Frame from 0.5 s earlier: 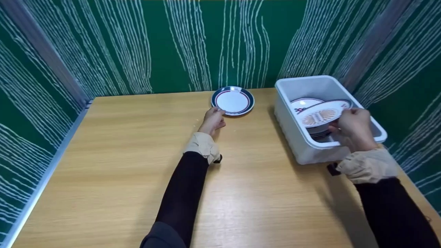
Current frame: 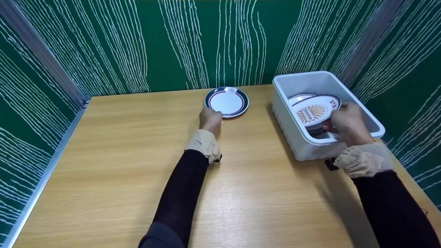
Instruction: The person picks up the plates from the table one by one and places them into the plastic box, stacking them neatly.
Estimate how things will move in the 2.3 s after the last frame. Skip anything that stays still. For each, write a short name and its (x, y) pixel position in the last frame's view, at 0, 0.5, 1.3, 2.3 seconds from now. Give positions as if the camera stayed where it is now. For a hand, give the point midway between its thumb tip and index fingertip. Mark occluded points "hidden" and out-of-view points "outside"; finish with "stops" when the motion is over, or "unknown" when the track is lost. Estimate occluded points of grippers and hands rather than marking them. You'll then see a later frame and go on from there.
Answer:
white plate with blue and red rim: (227, 102) (218, 112) (212, 105) hidden
left hand: (223, 111) (207, 117) (200, 109) unknown
right hand: (341, 108) (331, 102) (329, 96) unknown

